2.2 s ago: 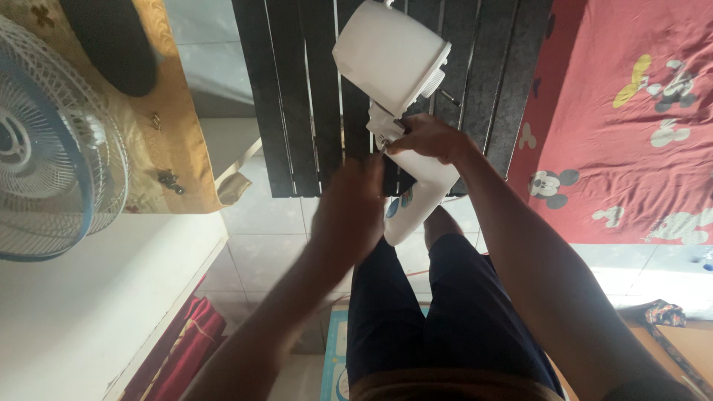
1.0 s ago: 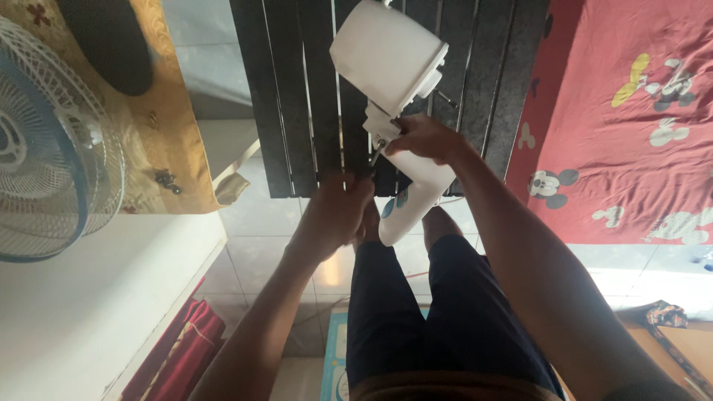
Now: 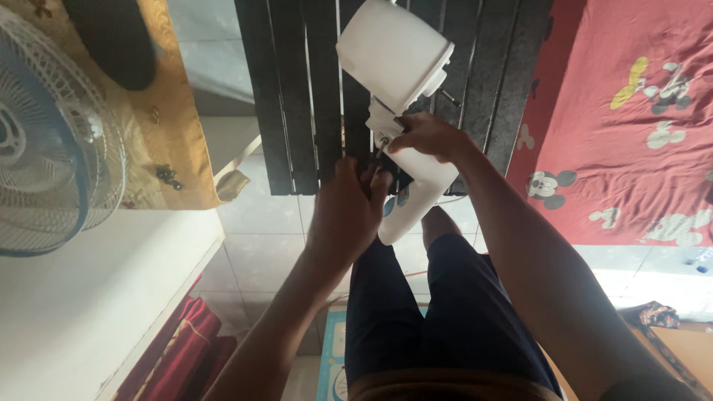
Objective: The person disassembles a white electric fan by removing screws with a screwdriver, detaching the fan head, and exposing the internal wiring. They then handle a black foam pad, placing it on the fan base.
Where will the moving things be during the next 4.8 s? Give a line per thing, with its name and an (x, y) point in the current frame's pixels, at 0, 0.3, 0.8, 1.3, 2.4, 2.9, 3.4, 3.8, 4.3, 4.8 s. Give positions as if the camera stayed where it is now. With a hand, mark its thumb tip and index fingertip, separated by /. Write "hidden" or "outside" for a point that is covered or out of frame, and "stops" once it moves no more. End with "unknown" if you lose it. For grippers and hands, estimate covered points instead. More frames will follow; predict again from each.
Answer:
screwdriver with red and black handle: (371, 167) (380, 158) (376, 158) (379, 163) (380, 156) (378, 162) (363, 160) (373, 151) (364, 164) (366, 159)
left hand: (385, 182)/(365, 181) (381, 189)/(387, 165) (385, 192)/(379, 159) (378, 198)/(369, 179) (376, 189)/(379, 167) (372, 193)/(368, 192) (356, 175)/(357, 190) (371, 175)/(370, 173) (357, 190)/(353, 190) (370, 180)/(364, 177)

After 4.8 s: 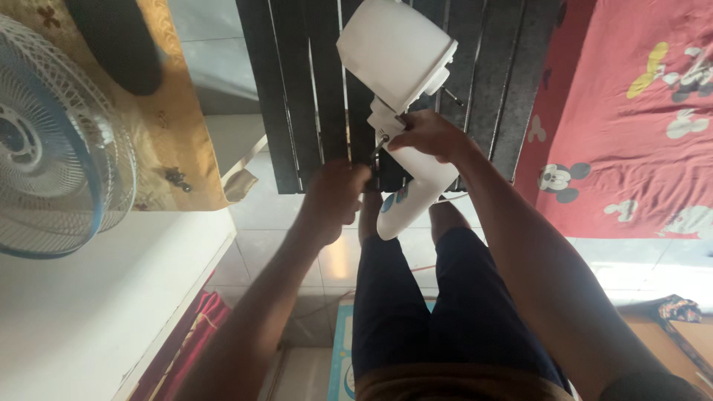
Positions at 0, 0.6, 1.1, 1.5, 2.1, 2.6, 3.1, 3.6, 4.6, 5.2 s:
screwdriver with red and black handle: (370, 158) (368, 158) (380, 144) (377, 149) (376, 151) (373, 156) (371, 153) (366, 156) (379, 156) (382, 156)
left hand: (374, 179)/(368, 176) (364, 165)/(358, 168) (376, 177)/(368, 153) (387, 176)/(383, 181) (373, 174)/(367, 178) (373, 180)/(369, 182) (370, 164)/(365, 176) (368, 169)/(358, 175) (374, 180)/(371, 165) (384, 183)/(380, 182)

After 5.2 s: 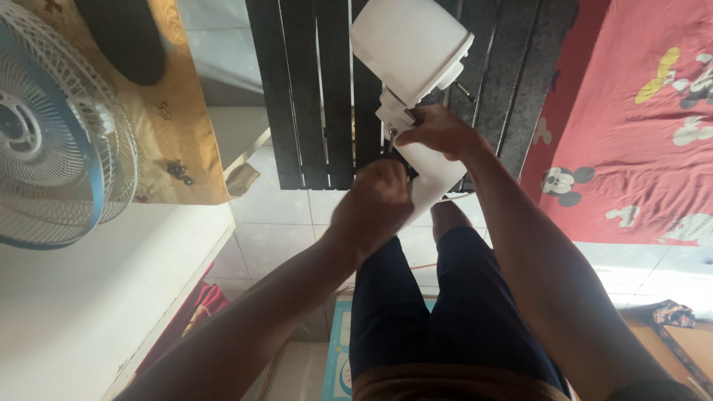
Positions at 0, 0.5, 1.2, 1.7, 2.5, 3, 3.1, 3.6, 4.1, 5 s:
screwdriver with red and black handle: (390, 153) (385, 141) (388, 150) (391, 139) (390, 143) (389, 145) (389, 146) (387, 144) (389, 145) (390, 138)
left hand: (391, 180)/(387, 179) (370, 176)/(363, 170) (394, 180)/(385, 180) (405, 172)/(400, 171) (398, 161)/(395, 149) (396, 173)/(393, 170) (383, 178)/(390, 159) (372, 176)/(372, 172) (389, 186)/(386, 159) (392, 173)/(381, 152)

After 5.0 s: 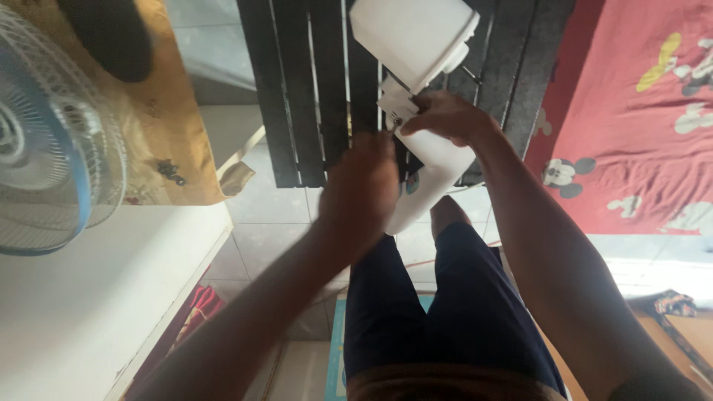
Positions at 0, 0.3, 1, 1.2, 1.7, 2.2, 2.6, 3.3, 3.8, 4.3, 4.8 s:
white fan body with motor head: (416, 92) (416, 92) (417, 94) (417, 93) (419, 95) (415, 93) (414, 94) (422, 98) (435, 109) (450, 138) (430, 128)
screwdriver with red and black handle: (392, 131) (392, 131) (384, 137) (392, 133) (385, 137) (389, 140) (389, 133) (394, 137) (315, 107) stops
left hand: (395, 168)/(382, 146) (392, 163)/(383, 160) (387, 151)/(370, 165) (386, 169)/(382, 163) (391, 150)/(374, 155) (402, 158)/(380, 125) (371, 173)/(365, 177) (394, 165)/(385, 164) (318, 126)/(303, 110) (326, 126)/(287, 107) (416, 75)/(382, 13)
right hand: (408, 134)/(406, 119) (405, 132)/(402, 116) (407, 133)/(404, 119) (406, 131)/(408, 120) (408, 134)/(404, 120) (405, 134)/(402, 118) (403, 133)/(404, 118) (409, 136)/(405, 122) (421, 145)/(418, 123) (434, 166)/(447, 131) (417, 159)/(427, 133)

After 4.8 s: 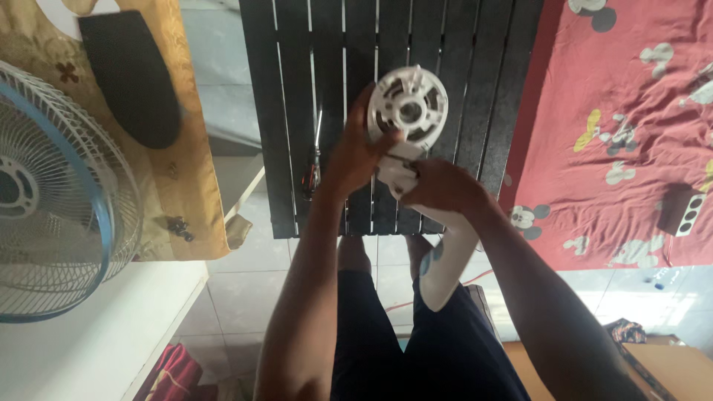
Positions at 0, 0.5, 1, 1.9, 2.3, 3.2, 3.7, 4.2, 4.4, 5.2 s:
white fan body with motor head: (416, 178) (415, 175) (420, 179) (404, 194) (401, 201) (389, 200) (390, 198) (394, 202) (395, 199) (380, 197)
left hand: (403, 135)/(372, 83) (394, 121)/(373, 79) (391, 119)/(368, 82) (384, 111)/(362, 86) (363, 232)/(378, 206) (354, 219)/(372, 201) (351, 217)/(360, 195) (348, 208)/(360, 192) (349, 210)/(358, 191) (358, 223)/(365, 201)
right hand: (404, 204)/(411, 181) (421, 200)/(415, 180) (468, 192)/(437, 162) (450, 186)/(429, 181) (436, 191)/(421, 175) (434, 259)/(441, 225) (416, 286)/(418, 263) (402, 283)/(415, 253) (399, 268)/(410, 254) (351, 286)/(354, 254)

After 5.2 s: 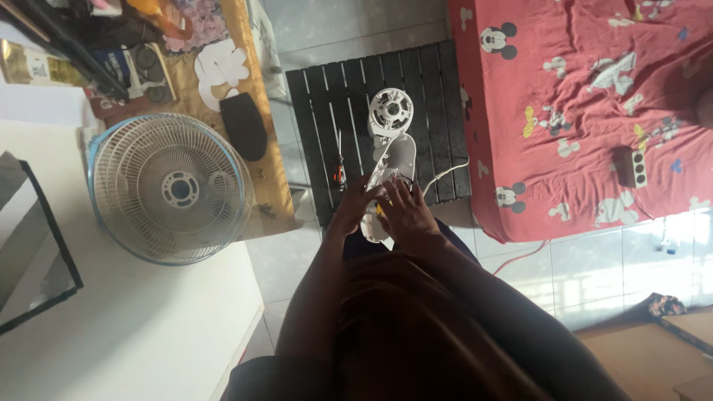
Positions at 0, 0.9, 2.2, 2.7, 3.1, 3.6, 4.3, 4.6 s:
white power cord: (441, 175) (440, 170) (414, 222) (412, 207) (417, 205) (428, 208) (421, 202) (425, 187)
left hand: (379, 188)/(381, 178) (370, 186)/(375, 175) (368, 181)/(371, 174) (367, 178)/(371, 172) (368, 177)/(371, 173) (368, 178)/(371, 174) (364, 177)/(367, 171) (364, 176)/(365, 168)
right hand: (383, 220)/(381, 195) (404, 197)/(402, 191) (418, 227)/(419, 224) (418, 215)/(419, 211) (404, 217)/(403, 216) (436, 211)/(431, 205) (439, 202)/(436, 199) (437, 188)/(434, 183)

